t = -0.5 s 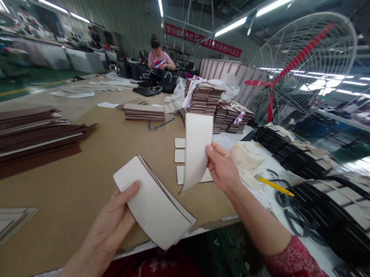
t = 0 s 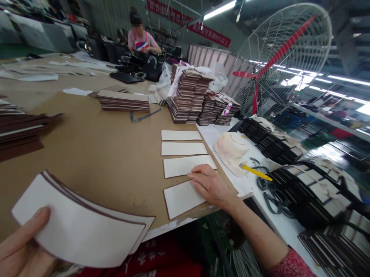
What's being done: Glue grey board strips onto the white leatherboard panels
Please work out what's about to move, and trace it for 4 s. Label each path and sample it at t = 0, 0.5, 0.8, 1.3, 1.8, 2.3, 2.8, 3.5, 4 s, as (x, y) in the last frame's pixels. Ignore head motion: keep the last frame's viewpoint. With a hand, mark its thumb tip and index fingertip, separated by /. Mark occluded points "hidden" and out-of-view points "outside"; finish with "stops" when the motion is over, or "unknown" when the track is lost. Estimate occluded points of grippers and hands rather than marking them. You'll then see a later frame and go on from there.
bunch of white leatherboard panels: (124, 198) (109, 199) (98, 187) (73, 185) (81, 187) (62, 185) (56, 202) hidden hidden
white leatherboard panel: (190, 196) (154, 189) stops
white leatherboard panel: hidden hidden hidden (115, 137) (124, 133) (119, 131) stops
white leatherboard panel: hidden hidden hidden hidden hidden hidden (100, 135) (109, 144) (109, 144)
white leatherboard panel: hidden hidden hidden hidden hidden hidden hidden (46, 187) (84, 177)
right hand: (191, 184)/(184, 177) (172, 194)/(168, 177) (116, 182)/(120, 192) (118, 125)/(123, 132) (122, 127)/(119, 127) (95, 135)/(100, 139) (107, 127)/(103, 128) (96, 158)/(92, 158) (113, 169)/(109, 172)

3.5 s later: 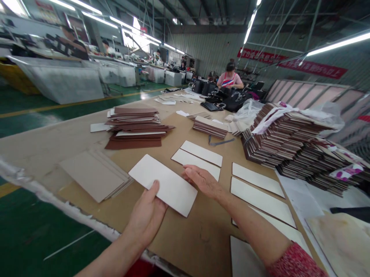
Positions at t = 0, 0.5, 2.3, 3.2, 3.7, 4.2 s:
white leatherboard panel: (164, 184) (178, 186) (184, 183) stops
white leatherboard panel: hidden hidden hidden (173, 216) (171, 213) (169, 208)
left hand: (161, 181)/(163, 171) (171, 227)/(176, 213) unknown
right hand: (186, 172)/(181, 169) (192, 188)/(187, 187) (208, 182)/(201, 177) (188, 261)/(182, 234) (196, 210)/(197, 191) (202, 196)/(206, 181)

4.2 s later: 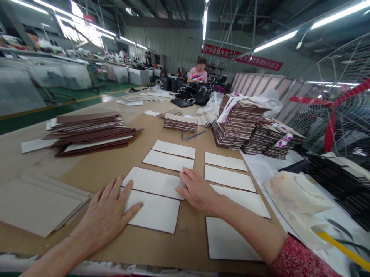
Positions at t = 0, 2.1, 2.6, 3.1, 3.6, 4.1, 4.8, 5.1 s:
white leatherboard panel: (154, 182) (184, 193) (184, 193) hidden hidden hidden hidden hidden
white leatherboard panel: (145, 211) (164, 218) hidden hidden hidden hidden hidden hidden
yellow-handled glue brush: (342, 249) (342, 249) (340, 250) (339, 252) (339, 252) (334, 254) (329, 252) (331, 253)
translucent white plastic glue pot: (299, 205) (299, 205) (299, 205) (299, 205) (297, 204) (303, 209) (311, 214) (312, 212)
right hand: (176, 189)/(180, 174) outside (366, 256)/(346, 249) (347, 256)/(335, 245) (349, 258)/(337, 248) (347, 257)/(334, 247) (341, 254)/(329, 247) (344, 255)/(332, 248)

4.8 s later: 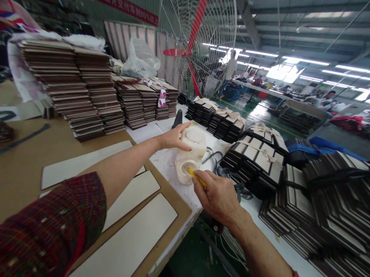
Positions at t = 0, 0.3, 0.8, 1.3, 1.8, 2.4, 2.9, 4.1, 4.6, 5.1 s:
yellow-handled glue brush: (197, 177) (198, 176) (196, 155) (194, 147) (199, 143) (197, 147) (202, 146) (199, 146) (198, 145) (196, 146)
translucent white plastic glue pot: (191, 152) (190, 151) (177, 140) (171, 143) (173, 144) (173, 144) (176, 144) (172, 146) stops
left hand: (190, 150)/(190, 123) (190, 150)/(192, 121) (180, 137)/(158, 111) (177, 135)/(154, 125) (162, 148)/(161, 122) (160, 148)/(162, 122) (162, 148)/(171, 119) (159, 151)/(168, 126) unknown
right hand: (196, 179)/(193, 177) (197, 178)/(195, 176) (195, 158)/(191, 154) (194, 147)/(190, 147) (200, 145)/(196, 144) (194, 143)/(194, 145) (203, 146)/(200, 146) (198, 142)/(198, 146) (194, 143)/(198, 145) (194, 142)/(198, 151)

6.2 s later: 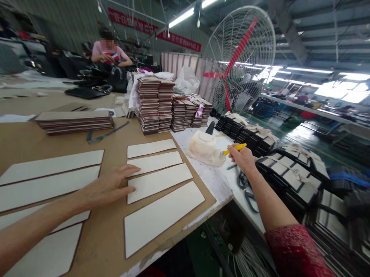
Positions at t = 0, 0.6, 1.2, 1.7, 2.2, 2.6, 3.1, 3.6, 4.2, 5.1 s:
yellow-handled glue brush: (234, 149) (246, 154) (187, 129) (149, 137) (151, 138) (166, 134) (178, 132) (177, 130) (147, 140) (179, 133)
left hand: (134, 186)/(140, 170) (127, 179)/(133, 168) (126, 162)/(134, 155) (128, 162)/(133, 159) (128, 162)/(132, 160) (129, 162)/(133, 159) (128, 163)/(132, 159) (128, 163)/(132, 159) (126, 164)/(132, 163) (126, 165)/(130, 165)
right hand: (229, 147)/(229, 153) (243, 149)/(241, 153) (187, 120)/(184, 127) (151, 130)/(149, 135) (151, 131)/(151, 135) (162, 129)/(163, 132) (173, 129)/(176, 131) (173, 126)/(174, 131) (146, 135)/(144, 140) (175, 131)/(177, 134)

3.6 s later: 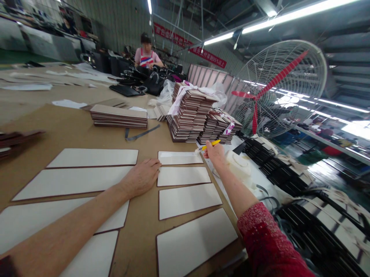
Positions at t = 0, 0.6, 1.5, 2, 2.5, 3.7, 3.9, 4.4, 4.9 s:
yellow-handled glue brush: (208, 146) (180, 151) (209, 150) (210, 149) (190, 161) (217, 164) (220, 164) (191, 170) (198, 170)
left hand: (158, 171)/(161, 167) (157, 172)/(161, 171) (156, 172)/(159, 173) (157, 172)/(160, 171) (152, 183)/(157, 188) stops
right hand: (206, 141)/(205, 146) (180, 146)/(178, 151) (205, 146)/(206, 149) (208, 144)/(206, 149) (190, 154)/(186, 159) (214, 160)/(214, 166) (216, 160)/(217, 167) (190, 164)/(187, 168) (195, 166)/(195, 170)

